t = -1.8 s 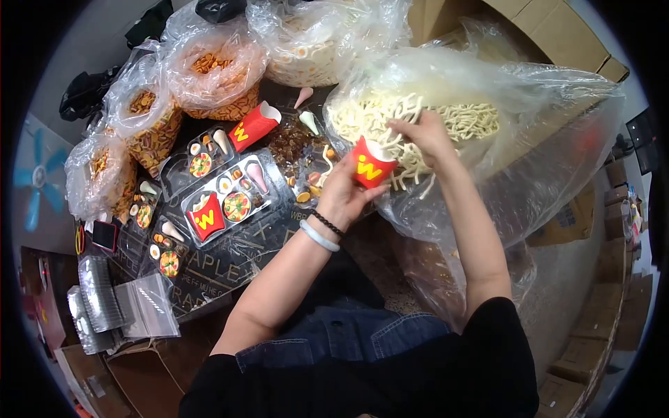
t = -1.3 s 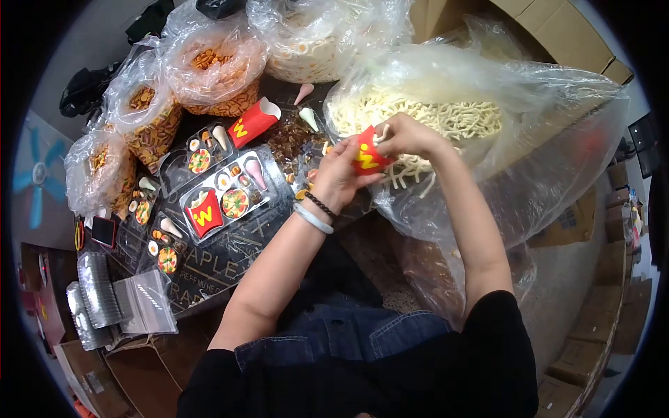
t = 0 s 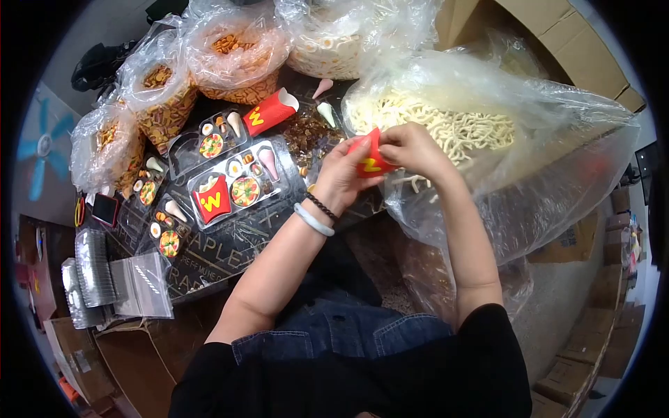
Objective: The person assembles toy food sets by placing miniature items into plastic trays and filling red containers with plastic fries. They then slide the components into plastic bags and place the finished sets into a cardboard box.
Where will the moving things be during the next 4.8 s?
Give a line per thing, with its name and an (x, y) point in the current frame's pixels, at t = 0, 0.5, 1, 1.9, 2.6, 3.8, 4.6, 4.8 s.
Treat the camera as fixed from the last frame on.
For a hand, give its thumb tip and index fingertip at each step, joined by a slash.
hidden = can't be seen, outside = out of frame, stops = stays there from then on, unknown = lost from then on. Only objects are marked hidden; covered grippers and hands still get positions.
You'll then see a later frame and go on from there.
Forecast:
red fry carton with yellow W: (371, 156) (335, 166) (249, 191) (312, 230) (364, 229) (188, 159) (182, 156) (182, 156)
stack of red fry cartons: (271, 112) (271, 112) (271, 112) (271, 112) (271, 112) (271, 112) (277, 107) (298, 99)
bunch of pale plastic fries: hidden (348, 154) hidden hidden (379, 224) hidden (171, 144) (171, 144)
left hand: (366, 140)/(368, 138) (324, 142)/(336, 138) (232, 183)/(235, 179) (292, 205)/(307, 194) (342, 210)/(357, 201) (184, 168)/(173, 149) (269, 137)/(250, 86) (266, 136)/(252, 92)
right hand: (383, 150)/(377, 146) (350, 141)/(347, 133) (261, 181)/(254, 180) (325, 229)/(323, 214) (374, 247)/(374, 242) (186, 151)/(187, 150) (265, 110)/(268, 113) (298, 92)/(300, 98)

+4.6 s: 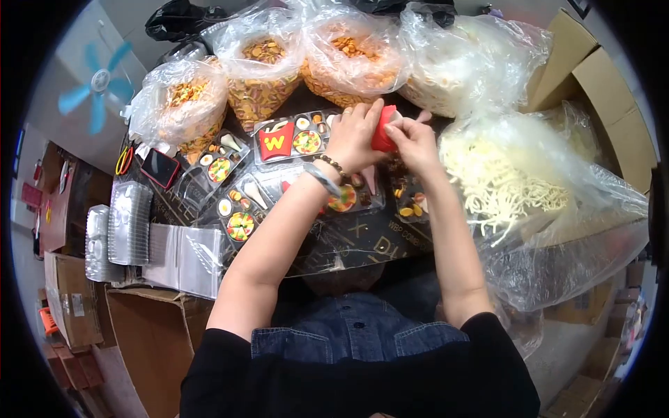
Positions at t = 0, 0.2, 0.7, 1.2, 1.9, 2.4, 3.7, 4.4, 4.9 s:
red fry carton with yellow W: (385, 129) (382, 127) (429, 166) (455, 190) (487, 173) (472, 182) (472, 183) (474, 190) (431, 205)
red fry carton with yellow W: hidden (406, 125) (375, 128) stops
stack of red fry cartons: (389, 126) (408, 125) (378, 127) stops
bunch of pale plastic fries: hidden hidden hidden hidden (516, 188) (513, 183) (521, 177) (483, 190) (441, 198)
left hand: (383, 154)/(380, 100) (377, 151)/(376, 106) (429, 163)/(422, 144) (448, 175)/(448, 169) (481, 157)/(480, 154) (469, 170)/(465, 165) (467, 171)/(467, 166) (485, 185)/(470, 174) (431, 186)/(426, 183)
right hand: (386, 128)/(386, 131) (419, 122)/(417, 127) (466, 172)/(463, 172) (479, 173)/(485, 170) (511, 183)/(520, 184) (508, 187)/(512, 182) (516, 179)/(524, 167) (483, 196)/(479, 190) (459, 179)/(457, 153)

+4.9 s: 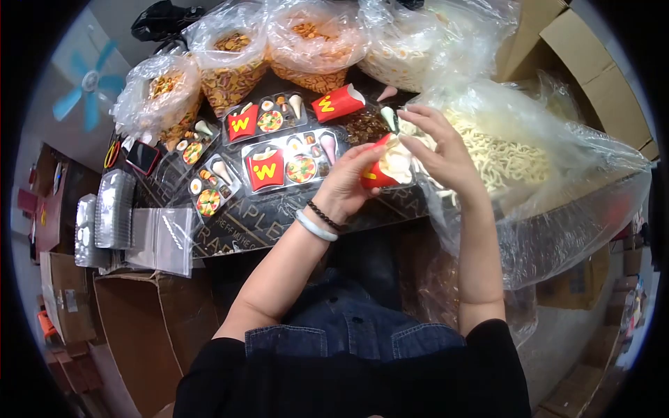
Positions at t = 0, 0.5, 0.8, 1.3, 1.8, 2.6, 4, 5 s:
red fry carton with yellow W: (383, 165) (290, 212) (243, 222) (151, 193) (166, 173) (173, 161) (171, 170) (171, 170)
bunch of pale plastic fries: (238, 110) (238, 110) (238, 110) (238, 110) (238, 110) (238, 110) (227, 93) hidden
bunch of pale plastic fries: (395, 159) (306, 210) (249, 210) (146, 177) (156, 164) (169, 150) (164, 158) (164, 158)
left hand: (381, 145)/(379, 146) (300, 201)/(289, 197) (252, 214)/(237, 210) (147, 197)/(148, 190) (179, 180)/(156, 173) (177, 170)/(166, 158) (236, 123)/(236, 104) (256, 131)/(232, 102)
right hand: (407, 134)/(403, 108) (310, 203)/(308, 197) (259, 224)/(257, 218) (154, 185)/(162, 187) (163, 165)/(160, 160) (254, 139)/(261, 99) (229, 106)/(224, 90) (247, 112)/(246, 112)

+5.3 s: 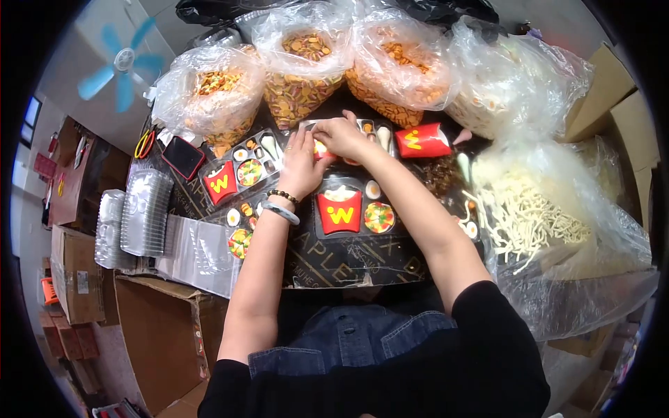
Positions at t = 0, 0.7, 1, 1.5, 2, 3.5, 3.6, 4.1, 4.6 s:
red fry carton with yellow W: (421, 141) (425, 137) (428, 139) (452, 189) (472, 219) (506, 220) (506, 218) (500, 214) (509, 220)
stack of red fry cartons: (424, 140) (430, 136) (451, 139) (420, 141) stops
bunch of pale plastic fries: hidden hidden hidden hidden (547, 207) (530, 216) (527, 218) (522, 226) (528, 220)
left hand: (328, 158)/(310, 130) (423, 168)/(424, 116) (434, 162)/(438, 119) (475, 187)/(470, 171) (488, 223)/(484, 205) (518, 220)/(514, 208) (524, 215)/(516, 209) (518, 214)/(509, 203) (521, 213)/(516, 205)
right hand: (315, 137)/(313, 135) (434, 138)/(436, 142) (467, 142)/(466, 147) (490, 199)/(486, 200) (535, 207)/(544, 203) (525, 227)/(523, 221) (523, 227)/(520, 221) (533, 234)/(534, 231) (540, 202)/(531, 195)

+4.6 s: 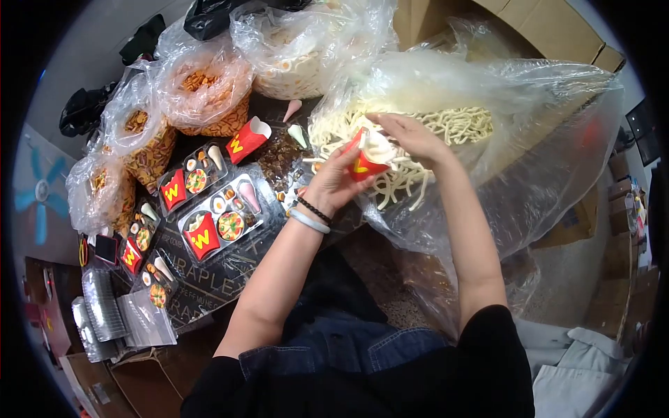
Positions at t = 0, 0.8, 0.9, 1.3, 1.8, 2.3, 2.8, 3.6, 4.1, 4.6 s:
red fry carton with yellow W: (368, 158) (327, 178) (328, 184) (318, 201) (248, 242) (186, 307) (134, 312) (153, 291) (156, 287) (159, 289)
bunch of pale plastic fries: (377, 146) (342, 168) (349, 174) (327, 188) (269, 231) (193, 283) (173, 280) (149, 276) stops
left hand: (358, 144)/(360, 139) (322, 169)/(317, 163) (325, 174)/(317, 168) (300, 188)/(311, 177) (255, 238)/(248, 226) (184, 306)/(180, 297) (143, 317)/(129, 319) (165, 302)/(139, 298) (168, 293)/(139, 280) (167, 292)/(136, 282)
right hand: (380, 120)/(374, 119) (384, 154)/(385, 151) (360, 160)/(360, 157) (347, 224)/(338, 172) (265, 241)/(262, 233) (190, 302)/(194, 301) (127, 307)/(132, 305) (140, 247)/(141, 240) (148, 270)/(146, 271) (146, 284)/(154, 283)

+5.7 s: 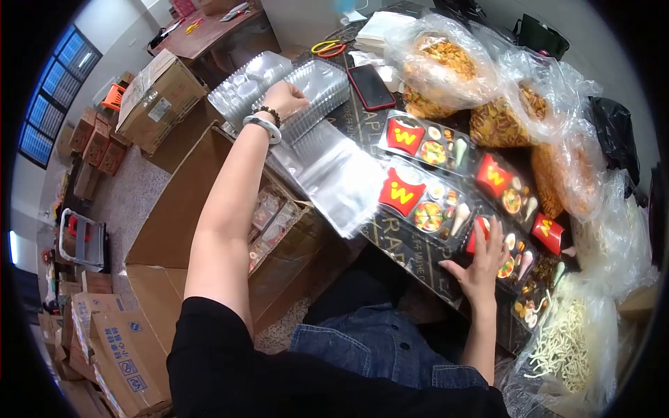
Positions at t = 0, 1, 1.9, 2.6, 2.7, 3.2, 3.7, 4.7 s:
red fry carton with yellow W: (400, 192) (400, 192) (410, 179) (425, 228) (418, 231) (365, 226) (357, 194) (405, 312)
clear tray of miniature food: (425, 206) (425, 205) (429, 187) (443, 239) (436, 241) (386, 233) (383, 214) (431, 327)
clear plastic tray lid: (305, 92) (431, 200) (427, 187) (442, 243) (436, 245) (388, 238) (386, 216) (442, 373)
clear plastic packaging bag: (332, 176) (332, 176) (335, 171) (335, 173) (334, 172) (331, 163) (335, 174) (434, 295)
left hand: (306, 103)/(300, 102) (402, 167)/(403, 145) (352, 230)/(354, 210) (350, 222)/(374, 207) (342, 218)/(367, 204) (340, 197)/(354, 175) (348, 227)/(383, 197) (399, 295)/(423, 293)
right hand: (452, 256)/(479, 224) (426, 247)/(438, 182) (415, 212)/(426, 163) (430, 266)/(447, 214) (423, 268)/(439, 217) (376, 257)/(379, 206) (375, 226)/(409, 187) (474, 323)/(485, 313)

